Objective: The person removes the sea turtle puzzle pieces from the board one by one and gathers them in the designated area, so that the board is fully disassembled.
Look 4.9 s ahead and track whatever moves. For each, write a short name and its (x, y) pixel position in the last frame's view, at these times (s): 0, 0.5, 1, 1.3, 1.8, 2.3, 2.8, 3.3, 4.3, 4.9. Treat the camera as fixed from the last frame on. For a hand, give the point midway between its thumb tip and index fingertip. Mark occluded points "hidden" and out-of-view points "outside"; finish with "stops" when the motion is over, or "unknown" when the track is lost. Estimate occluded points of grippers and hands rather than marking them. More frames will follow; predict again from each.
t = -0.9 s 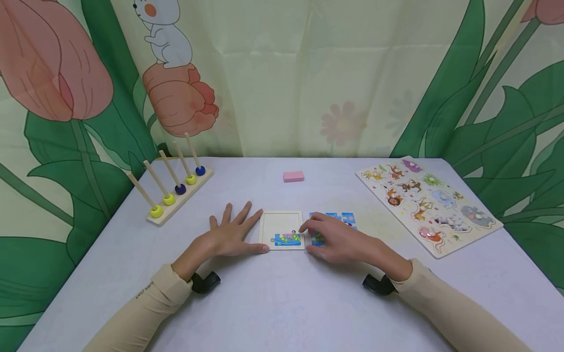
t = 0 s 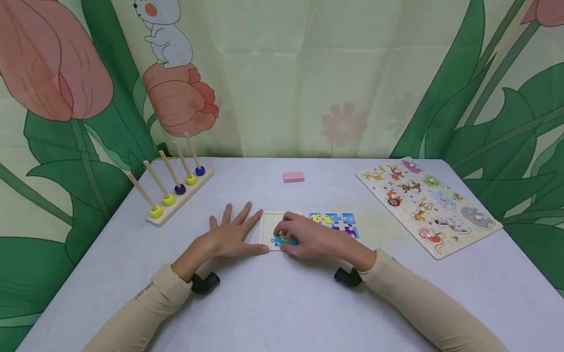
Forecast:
blue and green puzzle edge piece: (280, 241) (281, 241) (280, 241) (281, 241) (281, 241) (280, 241) (280, 241) (284, 240) (329, 241) (338, 247)
right hand: (280, 245) (280, 245) (280, 245) (281, 245) (282, 244) (282, 244) (282, 244) (287, 243) (329, 244) (340, 250)

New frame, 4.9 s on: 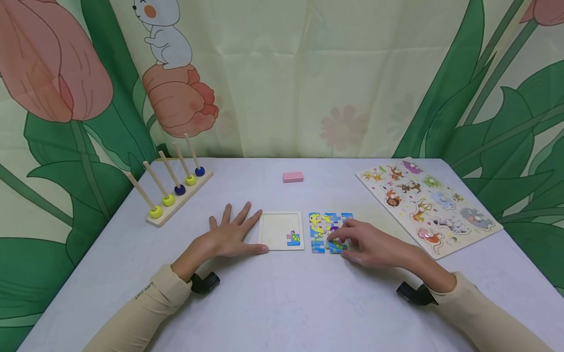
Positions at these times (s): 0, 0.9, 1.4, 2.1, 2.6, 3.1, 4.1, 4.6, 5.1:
right hand: (338, 251) (338, 251) (339, 251) (329, 246) (306, 241) (299, 241) stops

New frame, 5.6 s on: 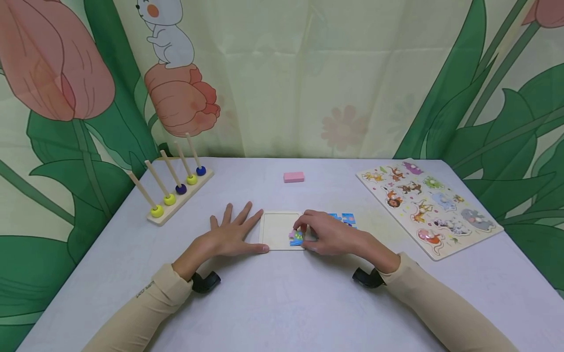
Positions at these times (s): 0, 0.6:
blue, green and pink puzzle corner piece: (296, 239) (322, 241)
right hand: (301, 240) (327, 243)

